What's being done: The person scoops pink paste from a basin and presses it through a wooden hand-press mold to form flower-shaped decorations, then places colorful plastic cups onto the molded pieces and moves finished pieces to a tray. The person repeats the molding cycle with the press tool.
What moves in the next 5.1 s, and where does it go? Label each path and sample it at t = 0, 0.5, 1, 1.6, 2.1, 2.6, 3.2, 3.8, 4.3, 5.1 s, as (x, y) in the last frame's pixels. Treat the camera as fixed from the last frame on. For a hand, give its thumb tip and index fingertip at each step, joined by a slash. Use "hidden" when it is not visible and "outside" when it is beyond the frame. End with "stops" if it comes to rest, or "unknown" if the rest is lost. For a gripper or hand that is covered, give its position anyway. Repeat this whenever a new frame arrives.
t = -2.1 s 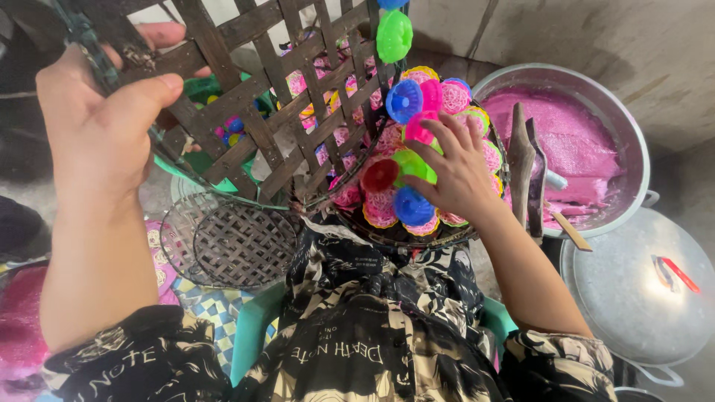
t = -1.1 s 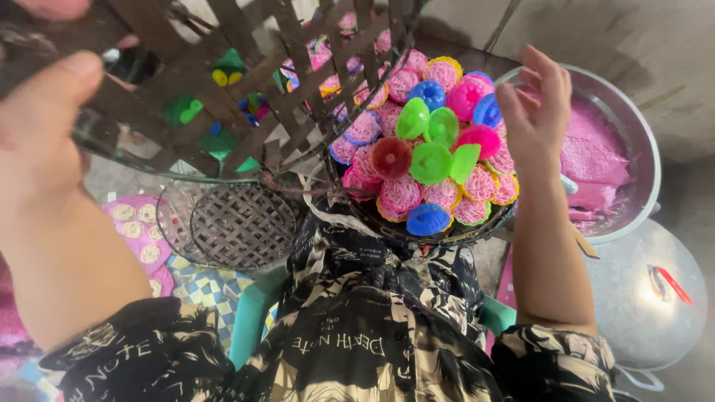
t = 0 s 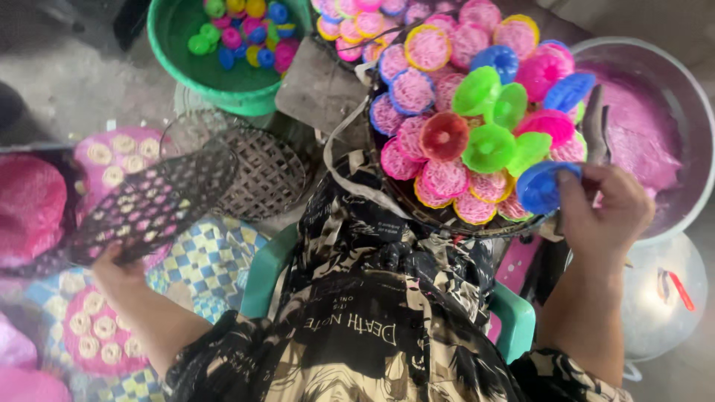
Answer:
dark woven bamboo tray: (156, 203) (240, 189) stops
red plastic cup: (445, 136) (445, 136) (445, 136) (445, 136) (439, 147) (430, 113) (429, 128) stops
green plastic cup: (530, 153) (530, 153) (530, 153) (509, 168) (520, 164) (504, 151) (503, 173) stops
green plastic cup: (477, 92) (477, 92) (460, 88) (452, 106) (447, 116) (460, 118) (460, 118) (435, 98) (442, 104) (435, 100)
green plastic cup: (508, 106) (508, 106) (508, 106) (508, 106) (508, 106) (508, 106) (504, 103) (493, 115) (485, 123) (485, 123)
blue plastic cup: (546, 186) (552, 156) (542, 166) (556, 168) stops
left hand: (111, 239)/(109, 232) (245, 101)/(228, 83) (458, 153)/(470, 137) (446, 153)/(440, 146) (426, 150)/(419, 127) (405, 122)/(394, 120) (416, 128)/(399, 125) (412, 136)/(400, 125) (426, 127)/(416, 124) (421, 124)/(419, 113)
right hand: (566, 173)/(571, 174) (556, 152)/(563, 150) (533, 161)/(541, 143) (495, 167)/(488, 156) (489, 175)/(481, 158) (466, 198)/(467, 187) (474, 149)/(465, 128) (450, 127)/(447, 115) (492, 124)/(496, 106) (475, 118)/(476, 112)

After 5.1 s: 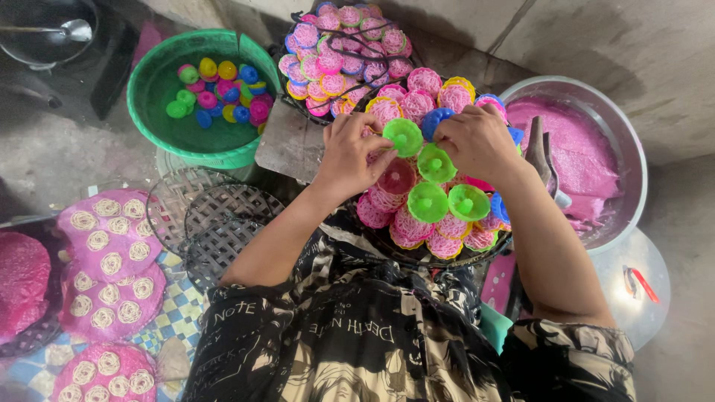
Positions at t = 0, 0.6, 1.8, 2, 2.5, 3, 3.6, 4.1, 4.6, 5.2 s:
blue plastic cup: (436, 123) (436, 123) (428, 123) (426, 117) (413, 104) (415, 89) (403, 96) (407, 98) (408, 98) (414, 100)
blue plastic cup: (515, 136) hidden (509, 140) (511, 154) (507, 167) stops
pink plastic cup: (477, 182) (479, 162) (474, 170) stops
pink plastic cup: (478, 125) (478, 125) (478, 125) (478, 125) (471, 127) (475, 117) (436, 114) (448, 113) (441, 118) (437, 120)
left hand: (392, 157)/(389, 147) (424, 184)/(426, 168) (420, 139)/(433, 112) (417, 129)/(428, 101) (414, 100)/(416, 77) (408, 77)/(409, 62) (398, 85)/(396, 72) (400, 87)/(398, 76) (402, 86)/(398, 72) (426, 196)/(413, 179)
right hand: (441, 147)/(441, 141) (481, 151)/(481, 142) (496, 127)/(499, 115) (505, 145)/(508, 134) (451, 125)/(466, 104) (453, 132)/(476, 98) (460, 92)/(449, 92) (462, 105)/(466, 93) (453, 113)/(454, 100) (451, 112)/(452, 94)

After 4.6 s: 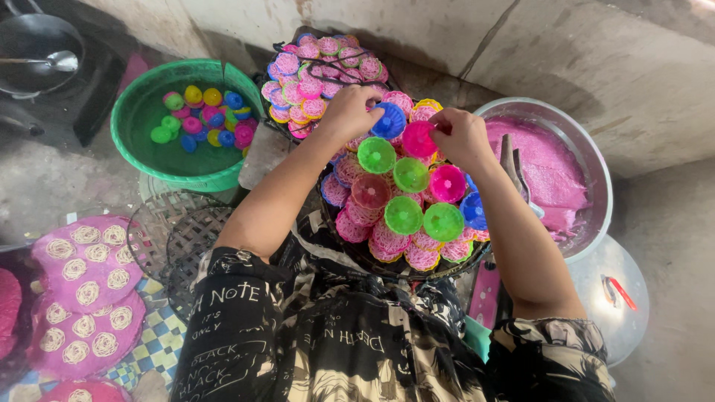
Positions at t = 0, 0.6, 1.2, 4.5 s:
green plastic basin: (188, 124) (188, 124) (188, 124) (184, 148)
left hand: (383, 110)/(379, 97) (409, 213)/(396, 197) (402, 201)/(400, 180) (192, 188)/(180, 196)

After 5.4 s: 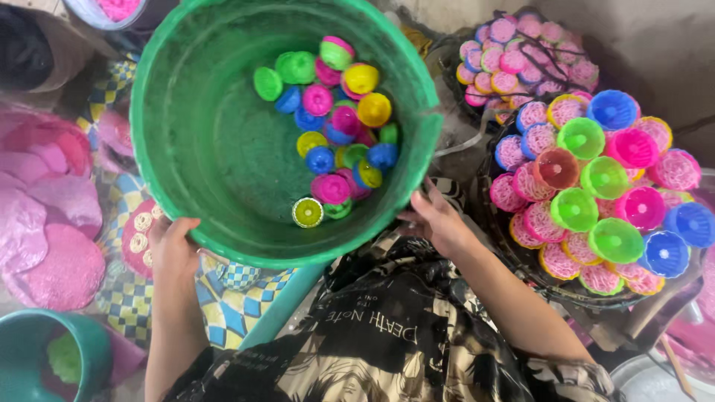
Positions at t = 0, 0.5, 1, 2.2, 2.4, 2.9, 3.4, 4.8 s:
green plastic basin: (285, 125) (290, 115) (286, 112) (314, 124) (315, 124) (333, 132) (349, 125) (286, 81)
yellow plastic cup: hidden hidden hidden hidden hidden (192, 128) (194, 192) (295, 89)
yellow plastic cup: (361, 78) (361, 78) (361, 78) (392, 151) (390, 146) (214, 139) (214, 194) hidden
pink plastic cup: hidden hidden hidden hidden hidden (205, 128) (202, 194) hidden
left hand: (193, 218)/(191, 206) (295, 152)/(271, 119) (384, 172)/(379, 134) (385, 172)/(404, 131) (389, 165)/(405, 120) (224, 144)/(200, 103) (170, 175)/(197, 167) (293, 81)/(290, 78)
right hand: (415, 200)/(421, 182) (389, 212)/(395, 194) (367, 213)/(374, 196) (389, 229)/(392, 217) (389, 231)/(391, 220) (399, 229)/(406, 214) (405, 208)/(406, 205) (445, 265)/(438, 236)

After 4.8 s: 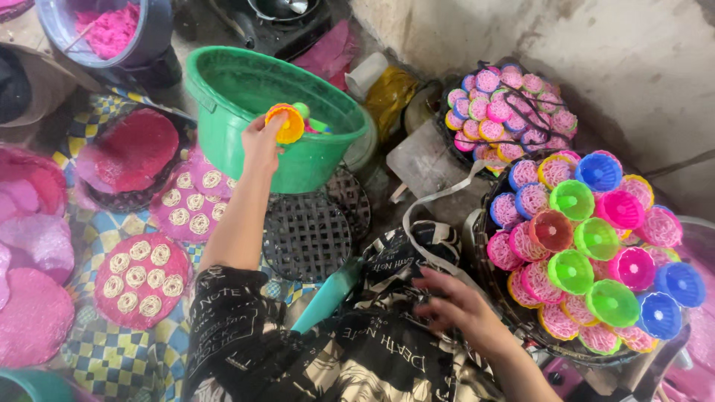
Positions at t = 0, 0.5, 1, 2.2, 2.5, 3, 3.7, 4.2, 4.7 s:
green plastic basin: (276, 117) (335, 85) (362, 117) (369, 103) stops
yellow plastic cup: (284, 123) (343, 109) (360, 168) (684, 215) (669, 214) (670, 230) (593, 212) (577, 235) (582, 240)
yellow plastic cup: hidden hidden hidden (638, 202) (621, 202) (630, 226) (609, 223) (597, 221) (597, 191)
pink plastic cup: hidden hidden hidden (652, 203) (639, 202) (643, 220) hidden hidden hidden
left hand: (283, 115)/(279, 112) (343, 100)/(342, 95) (355, 156)/(353, 155) (586, 181)/(591, 154) (501, 130)/(521, 103) (462, 117)/(480, 104) (436, 126)/(453, 117) (440, 132)/(456, 124) (449, 134)/(464, 125)
right hand: (437, 301)/(428, 270) (548, 372)/(557, 338) unknown

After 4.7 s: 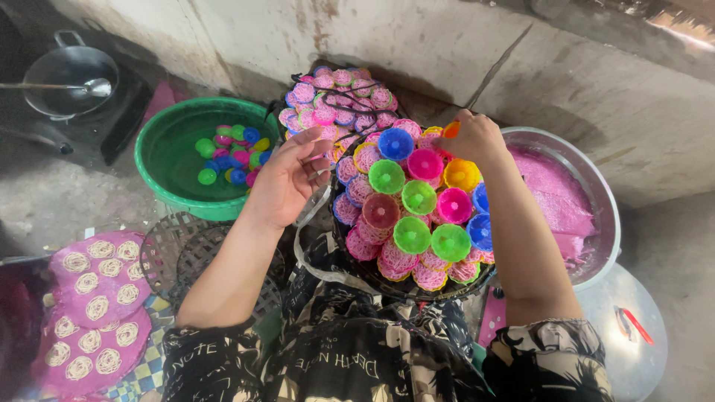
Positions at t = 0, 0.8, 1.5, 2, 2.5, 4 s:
blue plastic cup: (395, 144) (402, 145) (393, 143) (392, 142) (381, 138) (381, 138)
yellow plastic cup: (451, 130) (426, 122) (419, 127) (422, 132) (414, 130) (414, 130)
left hand: (306, 147)/(316, 132) (399, 133)/(390, 123) (380, 137)/(378, 128) (394, 144)/(390, 129) (422, 180)/(416, 180) (403, 221)/(401, 213)
right hand: (434, 144)/(460, 120) (406, 127)/(432, 112) (402, 142)/(421, 117) (416, 134)/(433, 106) (468, 163)/(480, 160) (427, 181)/(424, 175)

